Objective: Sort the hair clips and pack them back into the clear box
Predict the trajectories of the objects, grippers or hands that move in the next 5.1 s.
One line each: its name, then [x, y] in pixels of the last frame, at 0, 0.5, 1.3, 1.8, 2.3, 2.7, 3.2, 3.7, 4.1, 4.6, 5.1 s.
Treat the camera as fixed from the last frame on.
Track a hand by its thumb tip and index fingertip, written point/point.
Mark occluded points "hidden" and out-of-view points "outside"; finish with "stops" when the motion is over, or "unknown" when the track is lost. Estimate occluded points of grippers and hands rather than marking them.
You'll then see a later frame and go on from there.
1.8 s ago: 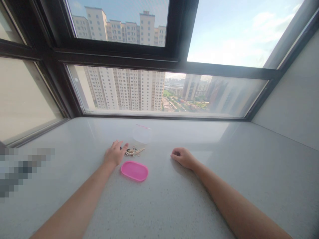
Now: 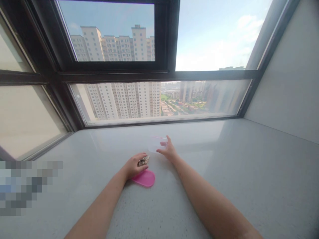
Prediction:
clear plastic box: [158, 145] [167, 155] stops
black snap hair clip: [141, 163] [140, 163] [139, 163] [133, 163] [133, 163] [133, 163] [133, 163] [133, 163] [133, 163] [133, 163] hidden
left hand: [147, 167]/[149, 156] [144, 166]/[147, 160] [144, 163]/[146, 152] [157, 175]/[162, 162] [155, 176]/[158, 162] [156, 171]/[160, 167] [157, 171]/[160, 168] [154, 167]/[154, 168] [147, 159]/[148, 160] [153, 164]/[154, 167] [140, 157]/[140, 160]
right hand: [157, 151]/[167, 136] [171, 163]/[175, 143] [166, 171]/[165, 161] [158, 174]/[153, 171] [159, 174]/[156, 173] [159, 170]/[159, 174] [161, 167]/[164, 172] [162, 169]/[166, 173] [160, 171]/[163, 175] stops

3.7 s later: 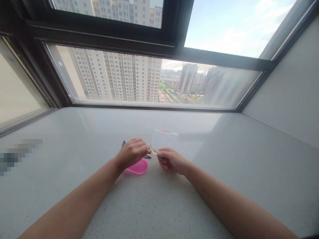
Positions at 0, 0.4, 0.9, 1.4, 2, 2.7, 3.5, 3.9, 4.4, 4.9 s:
gold bunny-shaped hair clip: [154, 152] [155, 153] [154, 153] [154, 153] [153, 153] [151, 155] [140, 146] [138, 148] [138, 145] [154, 158]
left hand: [148, 152]/[148, 152] [142, 143]/[143, 144] [147, 149]/[149, 151] [134, 141]/[134, 143] [130, 148]/[132, 149] [133, 147]/[133, 146] [133, 142]/[133, 142] [131, 141]/[134, 141] [132, 140]/[134, 138] [133, 141]/[132, 138]
right hand: [157, 154]/[161, 158] [156, 156]/[158, 160] [155, 156]/[158, 160] [155, 158]/[157, 162] [154, 160]/[156, 162] [153, 158]/[156, 162] [141, 148]/[142, 151] [138, 144]/[140, 147] [140, 144]/[141, 145] [152, 158]/[154, 154]

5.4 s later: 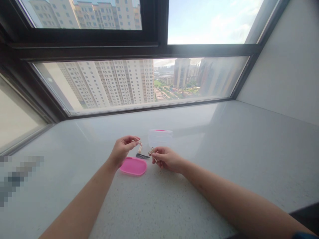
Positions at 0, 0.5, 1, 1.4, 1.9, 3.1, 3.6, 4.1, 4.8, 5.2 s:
gold bunny-shaped hair clip: [152, 152] [154, 155] [155, 156] [156, 156] [161, 161] [159, 156] stops
gold bunny-shaped hair clip: [139, 143] [140, 159] [145, 157] [142, 158] [154, 174] [148, 157] [147, 153] [147, 157] [148, 156] [146, 158]
left hand: [139, 143]/[138, 142] [142, 152]/[140, 155] [149, 162]/[148, 162] [150, 164]/[146, 164] [157, 189]/[155, 182] [154, 162]/[150, 160] [150, 157]/[147, 154] [151, 159]/[149, 159] [153, 161]/[151, 159] [152, 163]/[151, 161]
right hand: [152, 155]/[151, 157] [153, 165]/[148, 161] [154, 165]/[152, 163] [154, 167]/[155, 165] [163, 172]/[163, 173] [159, 167]/[156, 166] [158, 163]/[155, 165] [158, 164]/[155, 165] [158, 166]/[154, 167] [158, 166]/[155, 168]

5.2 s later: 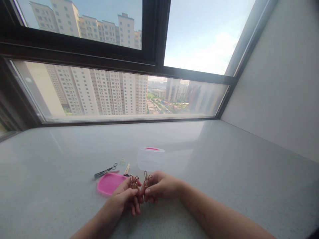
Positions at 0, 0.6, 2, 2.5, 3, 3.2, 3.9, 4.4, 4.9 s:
gold bunny-shaped hair clip: [148, 180] [146, 180] [146, 180] [148, 182] [150, 185] [151, 186] [152, 190] stops
gold bunny-shaped hair clip: [134, 183] [135, 182] [135, 182] [135, 183] [136, 191] [138, 191] [137, 194] [138, 192] [139, 190]
left hand: [140, 190]/[140, 186] [141, 190]/[139, 190] [141, 191]/[141, 194] [140, 192]/[139, 194] [140, 204]/[141, 205] [140, 204]/[142, 207] [139, 208]/[141, 209] [141, 207]/[142, 208] [141, 203]/[144, 208]

